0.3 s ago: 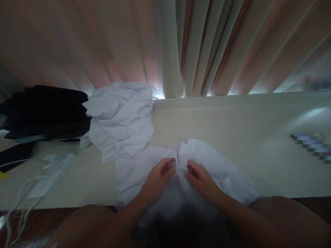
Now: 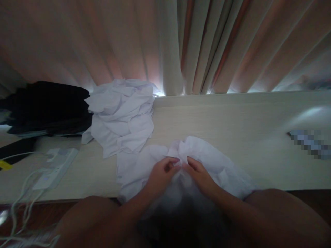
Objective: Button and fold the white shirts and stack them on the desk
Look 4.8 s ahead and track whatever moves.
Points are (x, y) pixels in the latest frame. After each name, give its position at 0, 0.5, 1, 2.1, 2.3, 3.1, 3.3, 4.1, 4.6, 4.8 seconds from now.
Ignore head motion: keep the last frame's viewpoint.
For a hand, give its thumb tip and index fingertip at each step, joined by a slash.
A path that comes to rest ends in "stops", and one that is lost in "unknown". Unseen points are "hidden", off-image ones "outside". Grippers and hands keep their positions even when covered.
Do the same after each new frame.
left hand: (180, 166)/(179, 163) (176, 163)/(174, 165) (174, 163)/(175, 166) (177, 166)/(177, 170) (176, 166)/(177, 172) (178, 167)/(176, 174) (178, 167)/(176, 175) (178, 166)/(174, 176) (179, 169)/(176, 175) (179, 169)/(175, 175)
right hand: (182, 165)/(186, 169) (183, 170)/(179, 163) (181, 173)/(175, 163) (180, 169)/(182, 165) stops

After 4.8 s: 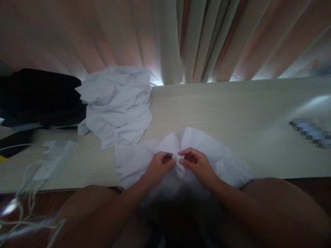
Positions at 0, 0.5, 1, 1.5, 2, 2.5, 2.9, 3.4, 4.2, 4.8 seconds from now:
right hand: (180, 161)/(179, 155) (179, 162)/(179, 159) (179, 163)/(178, 161) (178, 163)/(179, 162) (180, 164)/(179, 163) (181, 163)/(180, 162) (181, 161)/(180, 159) (181, 161)/(177, 158) (180, 161)/(179, 159) (181, 162)/(180, 160)

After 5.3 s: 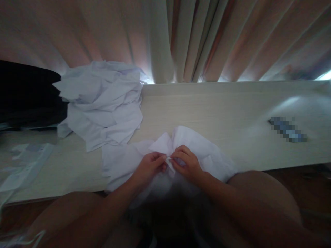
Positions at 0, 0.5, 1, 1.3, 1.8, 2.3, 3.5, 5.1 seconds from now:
white shirt: (171, 165) (164, 165) (163, 163) (162, 165) (171, 165) (170, 165) (172, 167) hidden

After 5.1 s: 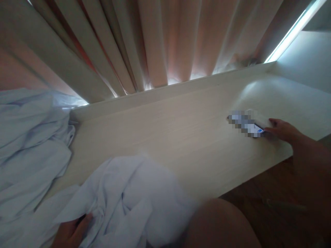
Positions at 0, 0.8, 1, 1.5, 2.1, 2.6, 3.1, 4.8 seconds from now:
white power bank: hidden hidden (253, 152) (155, 221) (165, 210) (174, 206) (175, 208) outside

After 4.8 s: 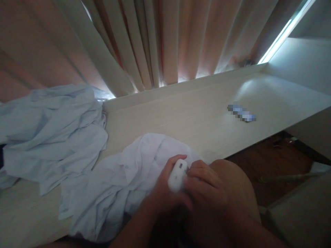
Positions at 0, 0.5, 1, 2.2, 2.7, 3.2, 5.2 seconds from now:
white power bank: (177, 176) (178, 174) (174, 175) hidden (161, 139) (159, 139) (144, 142)
smartphone: (242, 113) (242, 113) (242, 113) (242, 113) (241, 111) (229, 111) (153, 138)
left hand: (197, 207)/(184, 159) (196, 197)/(183, 159) (180, 179)/(177, 157) unknown
right hand: (190, 188)/(192, 182) (182, 178)/(181, 181) (179, 180)/(178, 177) (240, 128)/(241, 129) (240, 113)/(250, 111) (223, 115)/(227, 116) (153, 152)/(162, 141)

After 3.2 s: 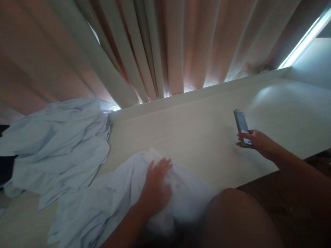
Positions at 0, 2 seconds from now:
white power bank: (157, 159) (143, 159)
smartphone: (243, 128) (151, 155)
left hand: (171, 180)/(173, 165) (143, 162)/(150, 165)
right hand: (235, 133)/(240, 134) (151, 172)/(161, 159)

